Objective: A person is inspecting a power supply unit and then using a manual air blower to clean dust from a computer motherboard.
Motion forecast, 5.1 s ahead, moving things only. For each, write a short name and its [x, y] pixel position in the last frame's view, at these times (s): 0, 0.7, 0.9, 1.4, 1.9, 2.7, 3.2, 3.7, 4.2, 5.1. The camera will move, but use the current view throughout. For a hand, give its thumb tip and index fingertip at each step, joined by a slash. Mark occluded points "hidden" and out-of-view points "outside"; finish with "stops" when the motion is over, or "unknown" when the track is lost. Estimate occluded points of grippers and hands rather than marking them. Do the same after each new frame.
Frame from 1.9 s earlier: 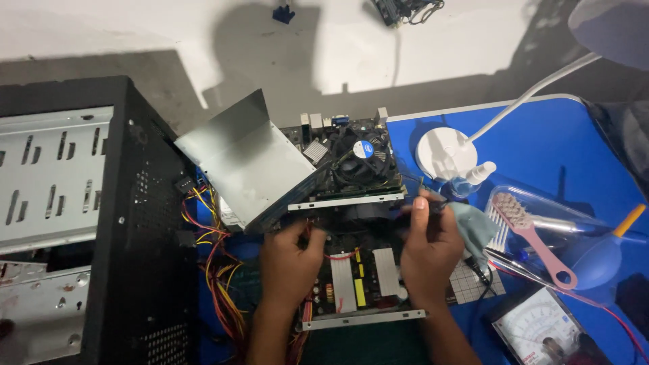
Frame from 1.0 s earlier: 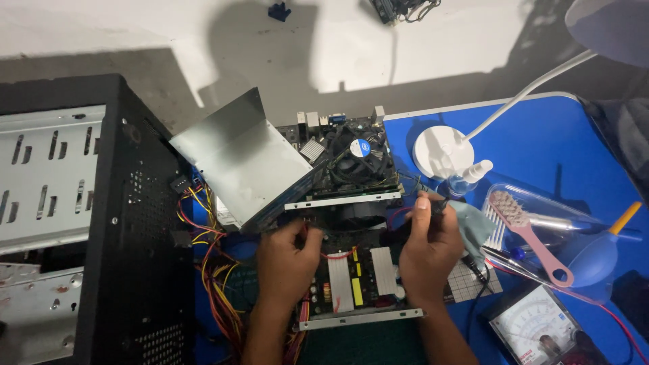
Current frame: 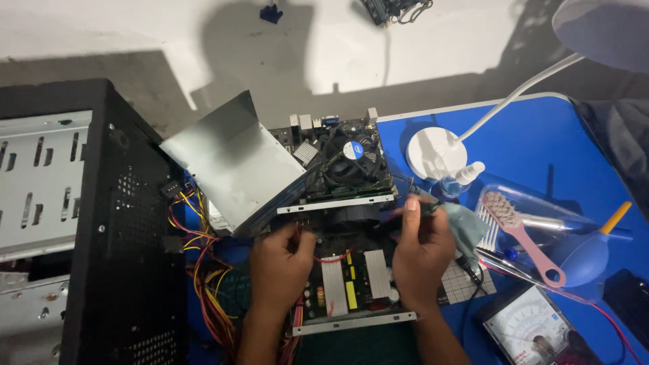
black-handled hand tool: [425, 208] [425, 208] [426, 207] [426, 211] [426, 209] [425, 211] [427, 212] [422, 216] [420, 214] [411, 223]
right hand: [412, 204]/[404, 204] [414, 203]/[413, 194] [415, 205]/[414, 193] [418, 206]/[415, 196] [417, 204]/[416, 193] [417, 204]/[417, 192] [417, 207]/[413, 197] [412, 204]/[400, 216] [409, 204]/[400, 208] [405, 210]/[392, 224]

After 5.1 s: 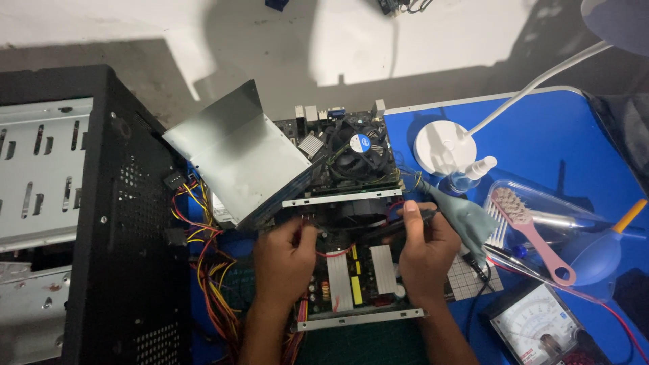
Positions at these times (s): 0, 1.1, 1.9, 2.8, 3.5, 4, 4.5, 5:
black-handled hand tool: [418, 218] [417, 223] [404, 229] [388, 234] [409, 224] [405, 225] [388, 227] [394, 231]
left hand: [310, 225]/[312, 247] [309, 222]/[312, 247] [322, 226]/[318, 247] [319, 229]/[314, 249] [319, 227]/[318, 245] [332, 245]/[312, 262] [329, 229]/[306, 261] [331, 225]/[306, 258]
right hand: [412, 205]/[398, 219] [413, 210]/[400, 222] [391, 217]/[388, 222] [367, 231]/[367, 223] [412, 211]/[396, 223] [401, 215]/[390, 227] [371, 230]/[372, 224] [384, 229]/[376, 233]

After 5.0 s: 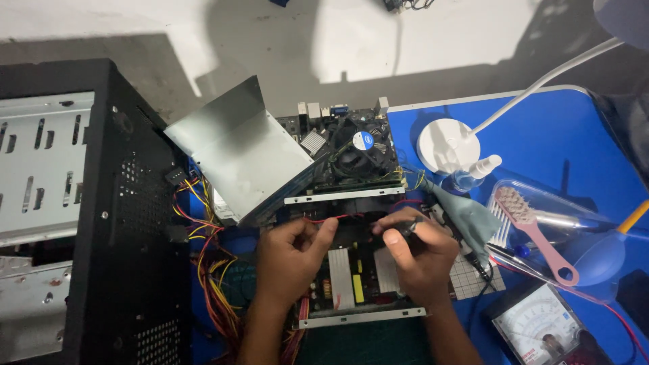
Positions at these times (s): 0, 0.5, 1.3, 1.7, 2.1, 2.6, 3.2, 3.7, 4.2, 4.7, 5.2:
black-handled hand tool: [398, 229] [399, 227] [396, 229] [394, 227] [393, 225] [379, 232] [378, 230] [382, 228] stops
left hand: [333, 222]/[308, 255] [333, 222]/[316, 253] [334, 222]/[317, 252] [334, 222]/[314, 253] [333, 221]/[316, 254] [333, 222]/[318, 252] [333, 221]/[316, 251] [333, 221]/[323, 248] [332, 221]/[320, 250] stops
right hand: [387, 227]/[379, 231] [388, 227]/[386, 206] [387, 236]/[387, 198] [384, 231]/[381, 199] [378, 229]/[381, 200] [355, 249]/[357, 218] [357, 244]/[358, 223] [362, 237]/[359, 222] [361, 236]/[358, 219] [363, 235]/[358, 219] [360, 240]/[359, 221]

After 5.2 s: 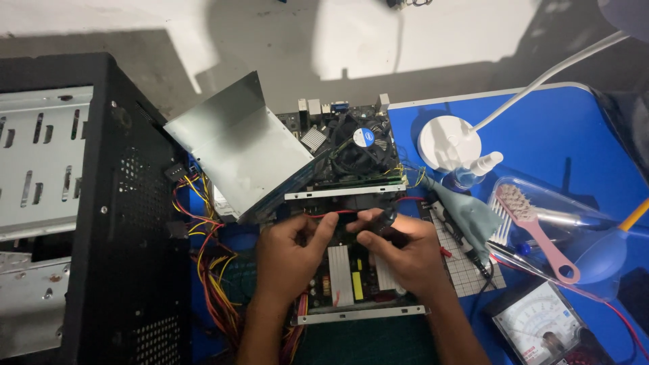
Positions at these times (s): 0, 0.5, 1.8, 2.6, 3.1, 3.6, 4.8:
right hand: [360, 237]/[359, 217] [362, 247]/[356, 236] [357, 240]/[358, 227] [365, 231]/[359, 230] [366, 229]/[363, 223] [369, 227]/[366, 204] [355, 235]/[357, 217]

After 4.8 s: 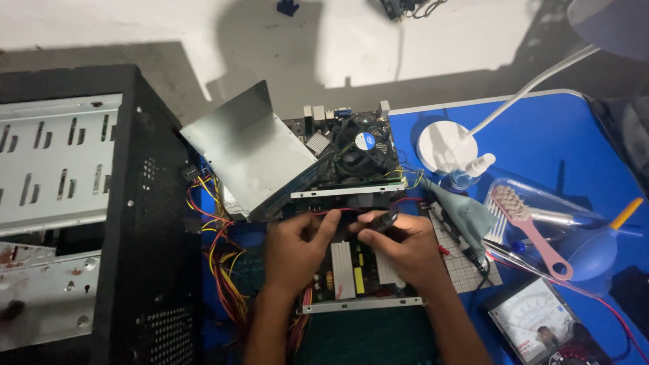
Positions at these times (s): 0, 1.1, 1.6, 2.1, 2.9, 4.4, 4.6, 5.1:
black-handled hand tool: [380, 222] [382, 217] [391, 221] [482, 205] [500, 223] [505, 228] stops
blue rubber air blower with orange nozzle: [593, 252] [593, 252] [593, 252] [593, 252] [593, 252] [582, 243] [597, 243] [489, 226]
left hand: [337, 214]/[325, 242] [336, 209]/[319, 242] [337, 227]/[322, 242] [428, 253]/[405, 259] [469, 270]/[451, 257] [461, 271]/[441, 259] [463, 269]/[443, 259] [473, 272]/[452, 291]
right hand: [356, 233]/[359, 217] [363, 227]/[361, 220] [370, 230]/[373, 219] [484, 210]/[456, 188] [501, 234]/[504, 212] [556, 245]/[624, 234] [571, 241]/[634, 227] [471, 234]/[512, 213]

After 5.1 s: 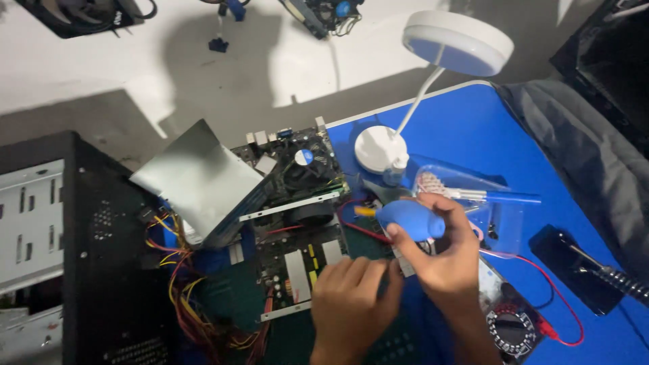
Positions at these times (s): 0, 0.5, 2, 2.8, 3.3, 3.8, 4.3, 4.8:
blue rubber air blower with orange nozzle: [409, 219] [390, 216] [337, 232] [334, 229] [328, 221] [309, 222] [293, 231] [290, 231]
left hand: [395, 261]/[382, 280] [347, 293]/[344, 307] [343, 284]/[341, 278] [351, 284]/[345, 268] [346, 288]/[344, 283] [351, 290]/[342, 286] [346, 291]/[343, 286] [350, 288]/[343, 290]
right hand: [394, 229]/[424, 205] [402, 213]/[376, 210] [316, 206]/[327, 220] [322, 199]/[329, 215] [309, 214]/[324, 201] [301, 224]/[305, 201] [282, 229]/[279, 217] [276, 234]/[282, 210]

